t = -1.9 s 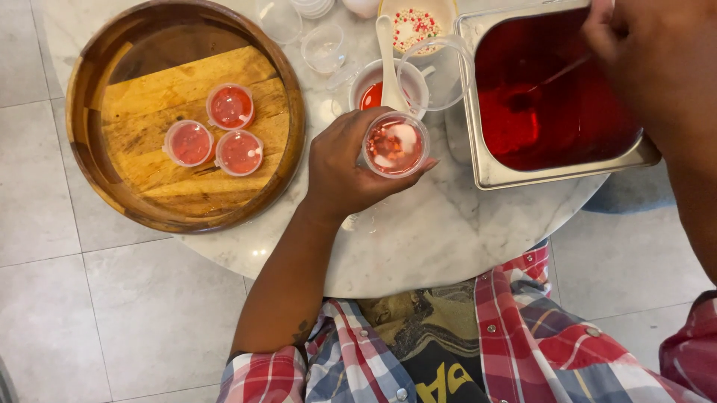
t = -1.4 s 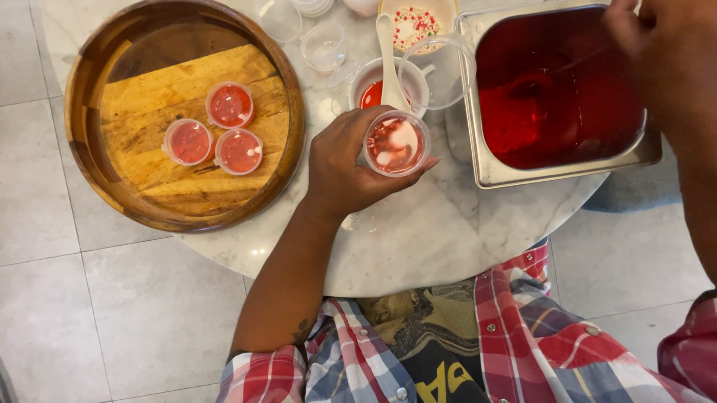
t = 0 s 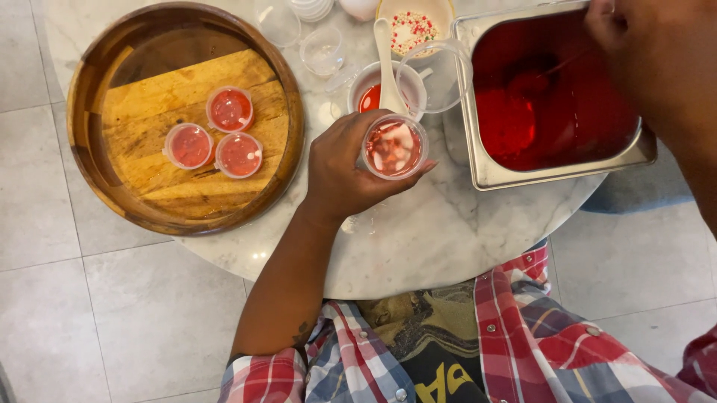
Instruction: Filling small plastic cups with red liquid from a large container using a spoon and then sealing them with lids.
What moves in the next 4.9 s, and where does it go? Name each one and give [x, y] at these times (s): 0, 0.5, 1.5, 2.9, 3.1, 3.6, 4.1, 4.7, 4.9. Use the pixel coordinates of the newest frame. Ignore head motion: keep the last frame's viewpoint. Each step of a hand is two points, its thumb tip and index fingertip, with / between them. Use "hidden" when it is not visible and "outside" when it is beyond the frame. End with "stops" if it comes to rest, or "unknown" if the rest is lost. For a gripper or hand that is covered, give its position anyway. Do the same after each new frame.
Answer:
small clear plastic cup with hinged lid: [394, 148] [395, 148] [393, 151] [380, 143] [380, 138] [377, 137] stops
long metal spoon: [569, 63] [560, 74] [550, 97] [609, 106] [605, 105] [594, 123] [608, 111] [600, 68] [594, 74]
left hand: [434, 165]/[393, 120] [435, 165]/[394, 119] [431, 166]/[393, 124] [415, 161]/[379, 122] [415, 162]/[377, 115] [412, 163]/[378, 109] [412, 163]/[378, 103] [415, 159]/[380, 103] [410, 156]/[375, 101]
right hand: outside/[608, 9] [582, 9]/[612, 35] [553, 66]/[588, 63] [598, 92]/[628, 78] [629, 81]/[636, 79] [650, 118]/[656, 106] [659, 109]/[660, 101] [640, 46]/[646, 45] [637, 55]/[621, 53]

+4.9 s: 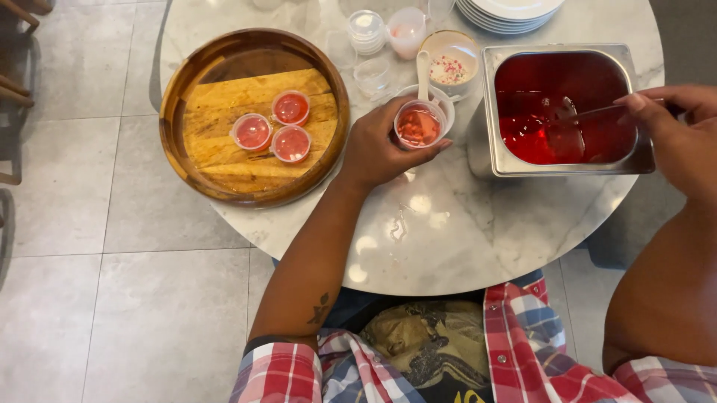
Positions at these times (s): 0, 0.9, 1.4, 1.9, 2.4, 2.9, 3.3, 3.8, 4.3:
long metal spoon: [605, 110] [605, 123] [613, 125] [623, 113] [623, 97] [619, 89] [582, 80] [537, 89] [542, 113]
right hand: [641, 94]/[627, 93] [667, 84]/[649, 94] [698, 91]/[677, 104] outside/[706, 96] outside outside [711, 41]/[685, 59] [645, 54]/[610, 68] [648, 117]/[608, 112]

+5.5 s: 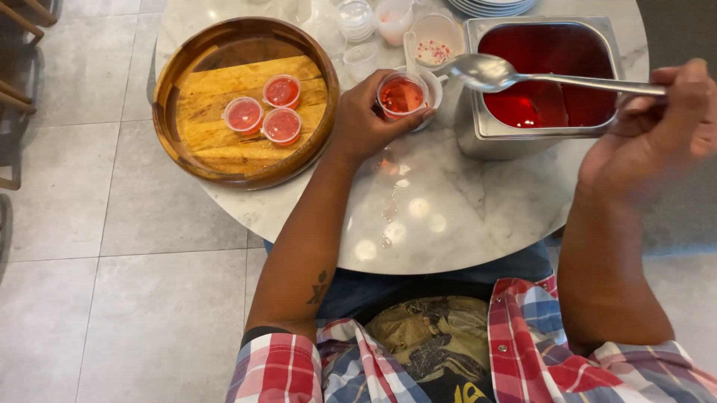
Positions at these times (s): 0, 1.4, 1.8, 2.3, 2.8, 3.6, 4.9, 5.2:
long metal spoon: [571, 81] [597, 93] [571, 80] [521, 76] [495, 96] [559, 85] [593, 90] [600, 82]
right hand: [689, 75]/[660, 86] [706, 86]/[682, 98] [683, 72]/[658, 84] [624, 73]/[597, 75] [572, 112]/[546, 118] [675, 95]/[651, 95] [688, 79]/[661, 90] [707, 78]/[693, 86]

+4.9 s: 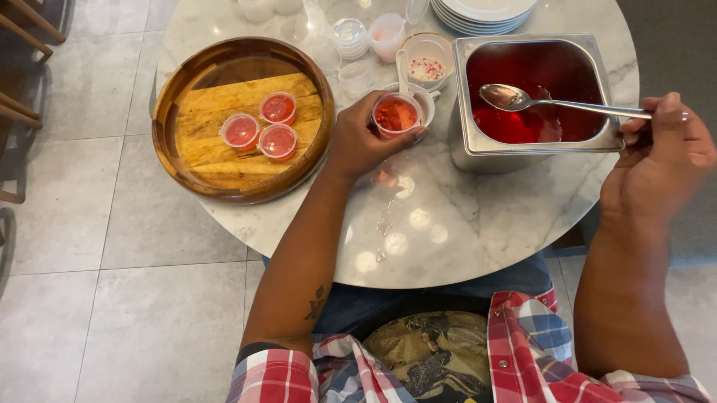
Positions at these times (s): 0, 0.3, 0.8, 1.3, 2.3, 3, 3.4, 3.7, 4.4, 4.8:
long metal spoon: [580, 106] [587, 99] [547, 82] [490, 100] [470, 123] [475, 126] [581, 101] [598, 100] [573, 97] [560, 102]
right hand: [672, 97]/[646, 107] [690, 95]/[677, 103] [651, 75]/[636, 82] [568, 99]/[552, 102] [530, 148]/[521, 147] [536, 165]/[527, 161] [687, 146]/[672, 141] [687, 105]/[674, 108] [617, 78]/[616, 76] [587, 89]/[586, 79]

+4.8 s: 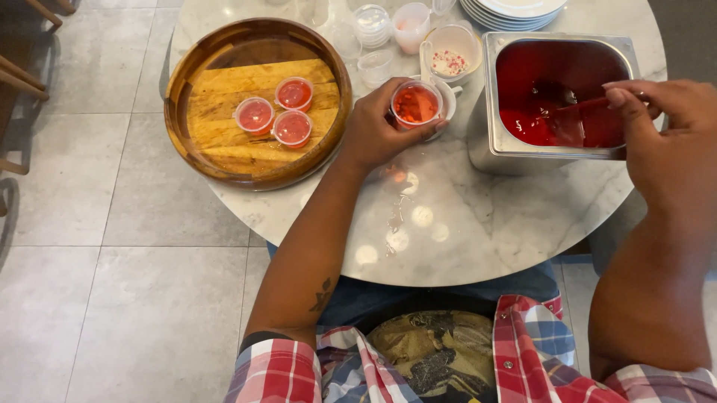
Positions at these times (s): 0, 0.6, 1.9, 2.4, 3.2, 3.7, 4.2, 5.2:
long metal spoon: [589, 105] [596, 104] [567, 91] [583, 90] hidden hidden [589, 88] [567, 99]
right hand: [620, 93]/[620, 83] [637, 85]/[641, 81] [600, 45]/[596, 47] [647, 32]/[636, 32] unknown

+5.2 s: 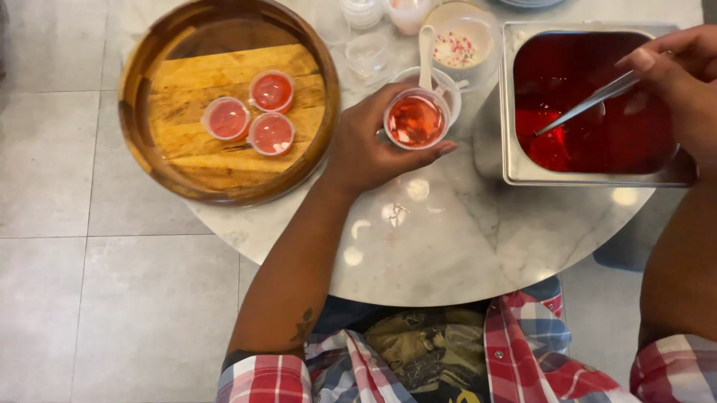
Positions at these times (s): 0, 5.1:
long metal spoon: [594, 100] [659, 84]
left hand: [449, 152]/[421, 88] [443, 155]/[414, 112]
right hand: [637, 53]/[642, 51] outside

